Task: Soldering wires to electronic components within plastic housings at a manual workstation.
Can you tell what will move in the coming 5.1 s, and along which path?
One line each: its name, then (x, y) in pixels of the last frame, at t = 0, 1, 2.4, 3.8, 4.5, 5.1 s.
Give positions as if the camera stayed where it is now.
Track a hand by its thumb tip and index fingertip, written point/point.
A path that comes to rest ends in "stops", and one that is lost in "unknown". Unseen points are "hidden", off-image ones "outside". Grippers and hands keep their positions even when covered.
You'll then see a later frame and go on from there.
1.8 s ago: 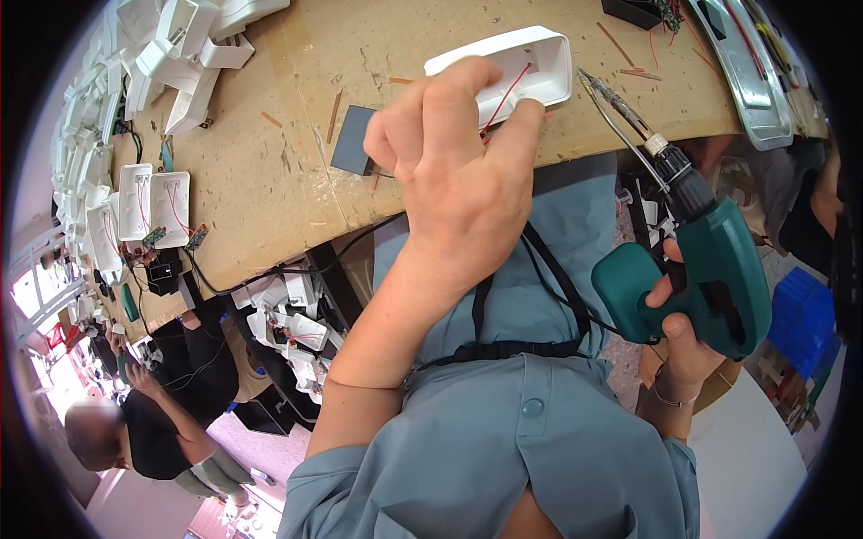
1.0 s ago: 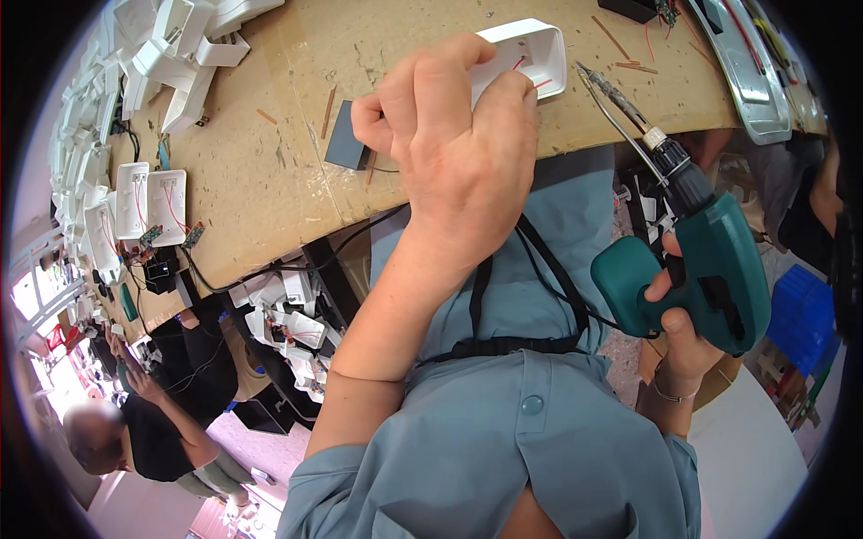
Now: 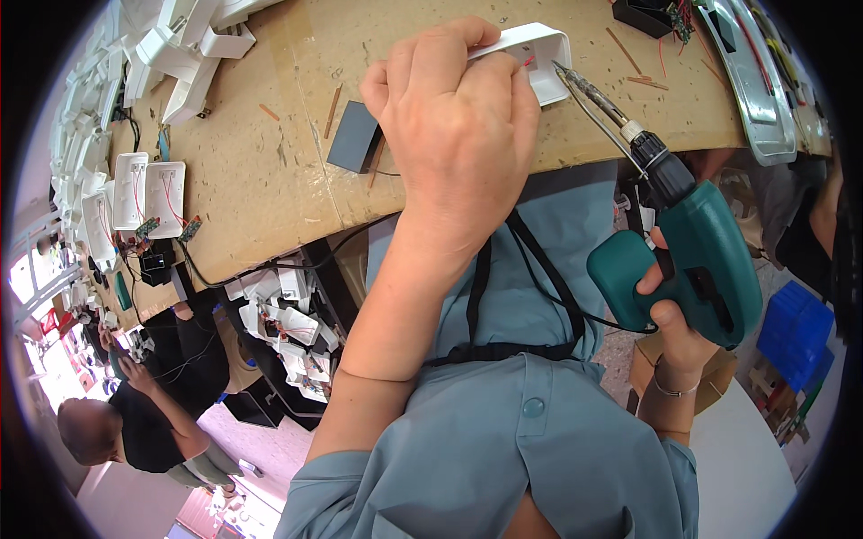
green soldering gun: (701, 249) (710, 245) (706, 204) (722, 206) (714, 199) (715, 199)
black box with wired circuit board: (355, 136) (364, 140) (368, 148) stops
right hand: (655, 310)/(680, 224) (666, 304)/(684, 221) (667, 273)/(679, 185) (676, 276)/(700, 191) (672, 263)/(693, 196) (666, 272)/(691, 185)

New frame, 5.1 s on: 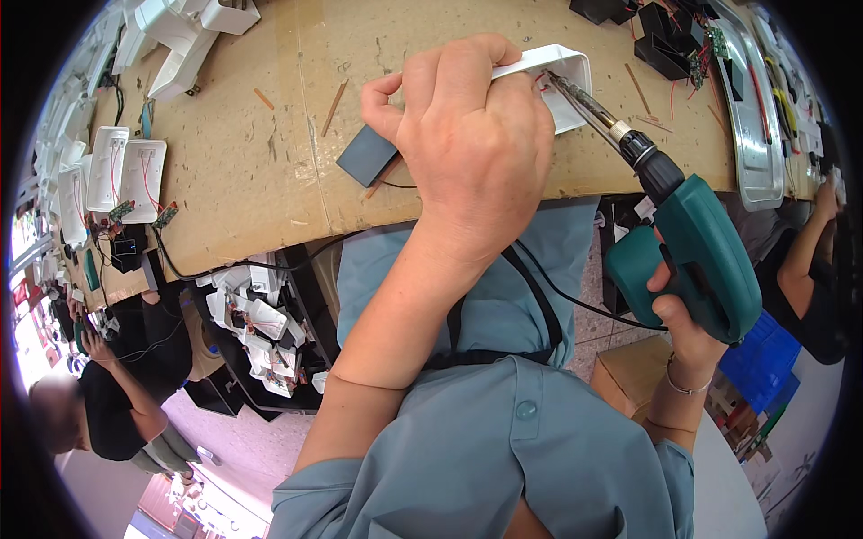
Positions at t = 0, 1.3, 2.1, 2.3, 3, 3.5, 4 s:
green soldering gun: (703, 245) (710, 266) (743, 289) (744, 281) (737, 274) (736, 287) (741, 288)
white plastic housing: (529, 92) (523, 91) (153, 116) (33, 243) (69, 199) (87, 189) (87, 189)
black box with wired circuit board: (369, 154) (370, 154) (354, 145) (180, 242) (116, 256) (149, 245) (149, 245)
white plastic housing: hidden hidden (113, 59) (113, 59) (113, 59) (175, 22) (493, 49)
left hand: (519, 89)/(518, 84) (519, 93)/(513, 89) (169, 130)/(174, 117) (42, 233)/(42, 213) (84, 164)/(84, 172) (185, 20)/(182, 6) (452, 20)/(445, 4)
right hand: (647, 307)/(681, 227) (656, 327)/(688, 239) (701, 342)/(735, 258) (700, 328)/(729, 246) (694, 326)/(725, 245) (694, 335)/(725, 251) (701, 333)/(730, 254)

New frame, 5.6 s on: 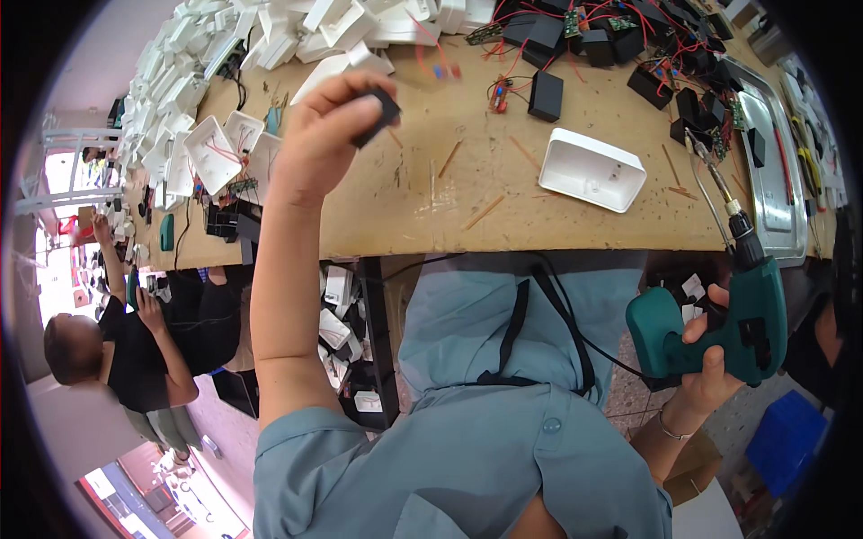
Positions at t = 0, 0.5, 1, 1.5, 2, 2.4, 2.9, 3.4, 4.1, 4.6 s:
green soldering gun: (752, 314) (745, 304) (741, 294) (721, 264) (698, 221) (705, 214) (717, 355) (691, 345) (685, 319) (684, 318)
black box with wired circuit board: (375, 116) (402, 183) (402, 183) (394, 182) (401, 183) (457, 195) stops
left hand: (372, 109)/(388, 73) (448, 127)/(416, 113) (493, 148)/(495, 134) (529, 188)/(526, 175) (535, 194)/(546, 183) (591, 227)/(603, 218) (591, 184)/(595, 175) (591, 159)/(586, 158) (609, 160)/(607, 159) (613, 156)/(609, 151)
right hand: (715, 348)/(743, 285) (705, 344)/(738, 273) (704, 342)/(729, 268) (698, 322)/(696, 243) (690, 257)/(677, 193) (703, 255)/(681, 192) (679, 396)/(706, 327) (642, 382)/(675, 325) (631, 351)/(660, 315) (629, 356)/(657, 323)

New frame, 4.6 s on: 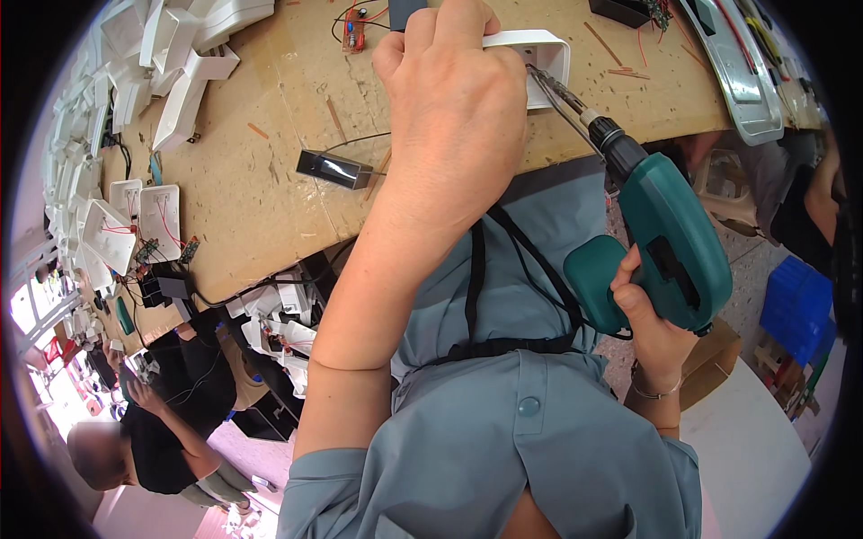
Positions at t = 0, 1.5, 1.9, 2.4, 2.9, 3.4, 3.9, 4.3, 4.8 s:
green soldering gun: (672, 229) (676, 232) (677, 236) (679, 242) (734, 236) (670, 94) (671, 92) (759, 249) (702, 255)
black box with wired circuit board: (334, 168) (334, 168) (334, 168) (334, 168) (334, 168) (349, 158) stops
left hand: (518, 49)/(511, 44) (503, 64)/(496, 62) (521, 54)/(515, 47) (511, 72)/(506, 66) (472, 108)/(476, 87) (529, 125)/(540, 106) (528, 102)/(531, 91) (509, 74)/(504, 78) (501, 69)/(499, 76)
right hand: (615, 289)/(640, 242) (615, 295)/(653, 221) (618, 298)/(654, 224) (617, 305)/(658, 227) (703, 308)/(697, 201) (701, 148)/(616, 72) (701, 149)/(619, 70) (725, 310)/(721, 202) (650, 311)/(673, 227)

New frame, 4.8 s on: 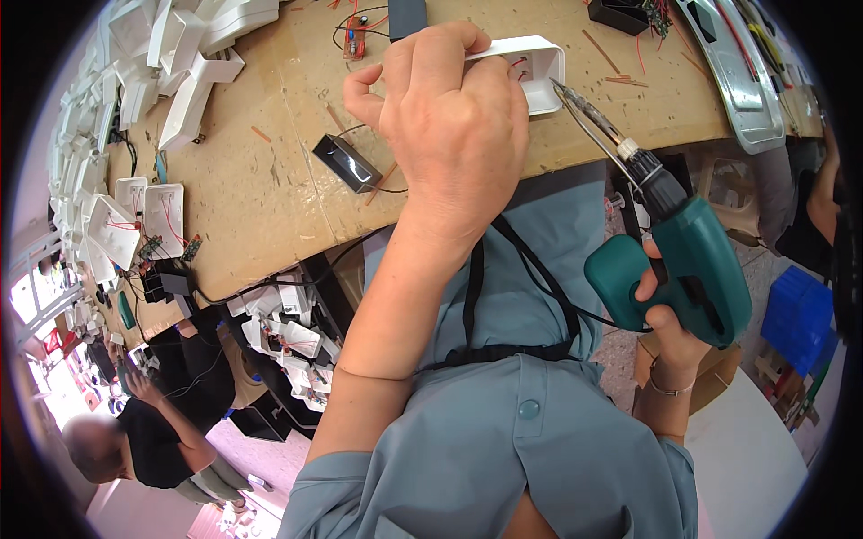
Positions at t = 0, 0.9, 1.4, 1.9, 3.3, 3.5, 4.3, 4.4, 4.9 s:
green soldering gun: (697, 263) (683, 219) (686, 220) (689, 228) (687, 230) (686, 226) (688, 227) (689, 231) (692, 240)
right hand: (643, 319)/(669, 235) (633, 273)/(659, 216) (636, 281)/(663, 216) (632, 287)/(664, 215) (627, 287)/(659, 211) (625, 283)/(658, 208) (628, 288)/(667, 209) (628, 292)/(667, 212) (634, 296)/(669, 216)

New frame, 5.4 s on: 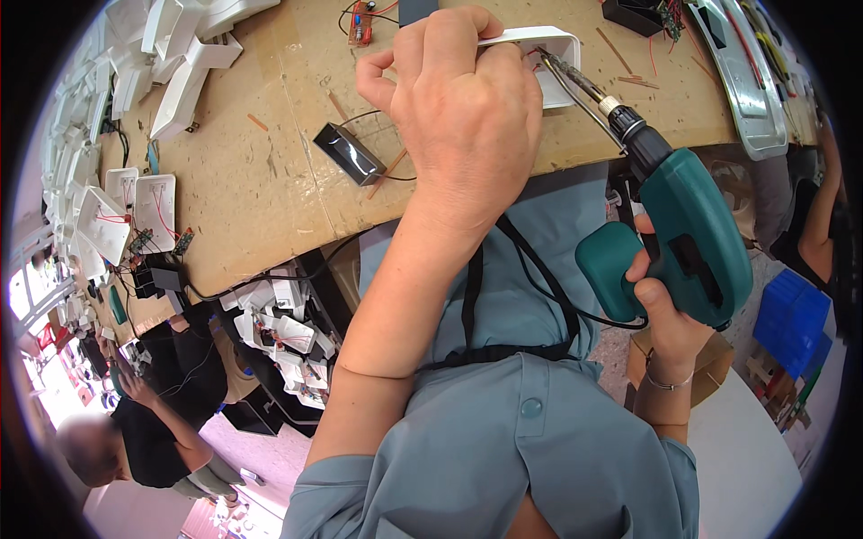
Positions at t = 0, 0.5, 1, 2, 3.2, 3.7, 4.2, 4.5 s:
green soldering gun: (693, 226) (696, 227) (696, 240) (733, 259) (726, 226) (730, 241) (734, 238) (742, 253)
white plastic housing: (518, 69) (520, 71) (518, 70) (533, 83) (72, 239) stops
black box with wired circuit board: (349, 154) (349, 154) (349, 154) (349, 154) (153, 275) (138, 285) stops
white plastic housing: hidden hidden hidden (182, 24) (182, 24) (182, 25) outside (511, 80)
left hand: (536, 44)/(532, 43) (539, 43)/(532, 42) (537, 41)/(530, 39) (538, 121)/(516, 39) (76, 211)/(56, 254) (184, 41)/(184, 33) (296, 83)/(300, 60) (455, 152)/(476, 125)
right hand: (634, 283)/(667, 210) (638, 286)/(669, 216) (638, 299)/(672, 218) (692, 306)/(710, 232) (689, 272)/(709, 198) (691, 288)/(716, 212) (689, 285)/(713, 207) (699, 302)/(726, 222)

